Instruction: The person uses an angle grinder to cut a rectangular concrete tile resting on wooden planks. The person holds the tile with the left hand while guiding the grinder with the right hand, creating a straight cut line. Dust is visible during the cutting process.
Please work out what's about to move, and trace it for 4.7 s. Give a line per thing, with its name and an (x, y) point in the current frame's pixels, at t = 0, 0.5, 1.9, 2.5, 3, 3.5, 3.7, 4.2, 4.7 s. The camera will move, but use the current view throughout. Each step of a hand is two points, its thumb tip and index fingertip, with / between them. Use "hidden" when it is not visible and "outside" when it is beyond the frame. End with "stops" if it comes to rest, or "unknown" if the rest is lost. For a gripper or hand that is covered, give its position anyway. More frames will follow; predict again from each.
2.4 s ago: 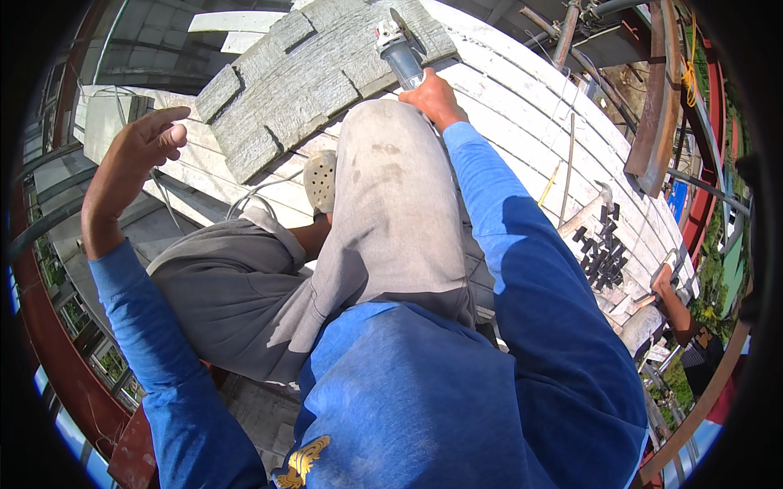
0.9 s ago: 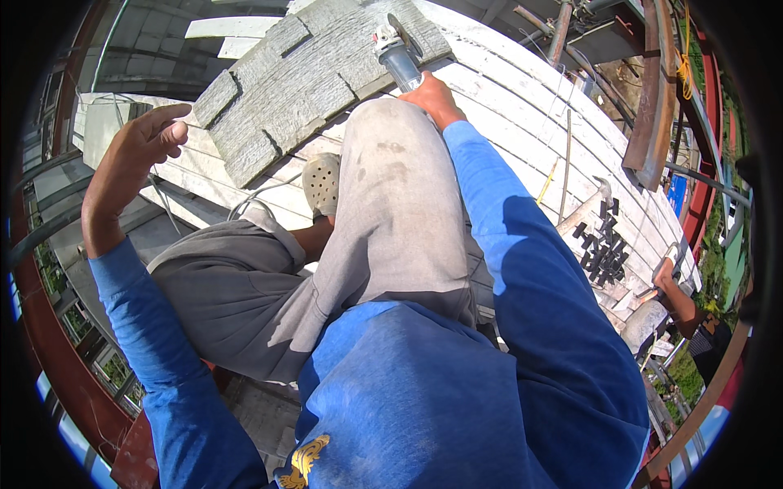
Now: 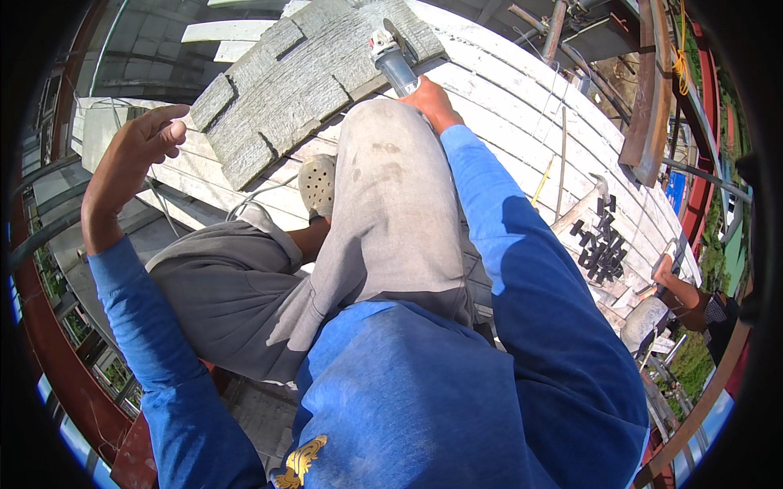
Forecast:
angle grinder: (393, 64) (394, 68) (401, 76) (401, 76) (401, 80) (406, 81) (394, 74) (382, 63) (384, 63)
left hand: (187, 122)/(183, 112) (185, 124)/(180, 115) (186, 124)/(181, 115) (187, 123)/(184, 112) (189, 124)/(182, 114) (185, 130)/(180, 118) stops
right hand: (393, 104)/(418, 83) (396, 106)/(421, 85) (414, 111)/(427, 100) (414, 110)/(427, 99) (417, 112)/(428, 100) (426, 114)/(433, 106) (412, 107)/(424, 89) (386, 105)/(413, 79) (388, 101)/(410, 82)

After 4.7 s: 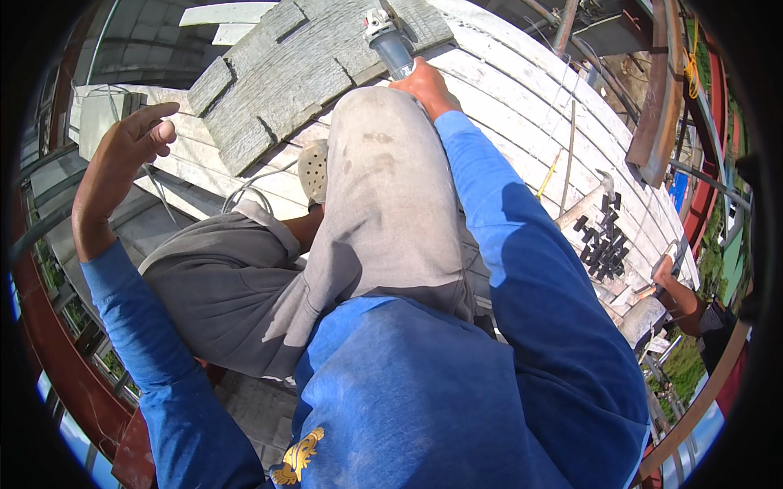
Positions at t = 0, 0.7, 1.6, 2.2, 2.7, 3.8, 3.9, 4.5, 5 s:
angle grinder: (389, 46) (389, 46) (391, 48) (392, 51) (397, 55) (397, 56) (397, 56) (400, 60) (400, 62)
right hand: (392, 86)/(416, 67) (391, 85)/(415, 66) (391, 87)/(418, 68) (389, 90)/(418, 70) (401, 93)/(422, 78) (405, 92)/(422, 79) (404, 91)/(422, 78) (409, 94)/(425, 84) (411, 96)/(427, 85)

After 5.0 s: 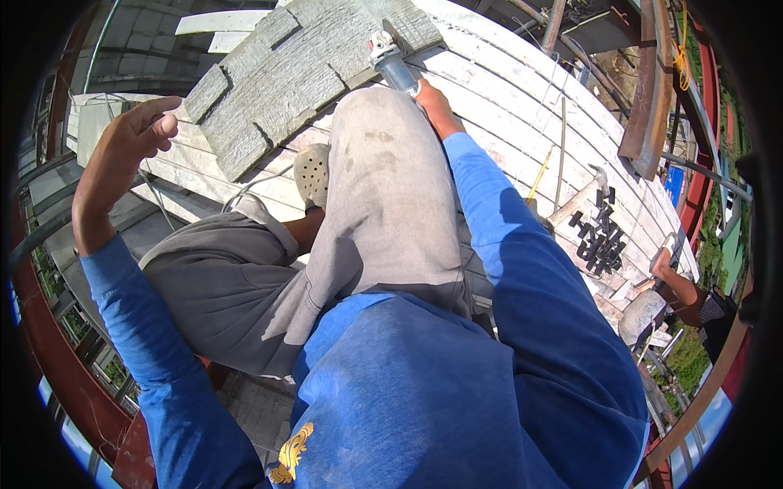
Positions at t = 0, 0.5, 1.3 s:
angle grinder: (391, 66) (396, 70) (422, 61)
right hand: (403, 99)/(418, 88) (410, 102)/(421, 94) (421, 99)/(442, 78)

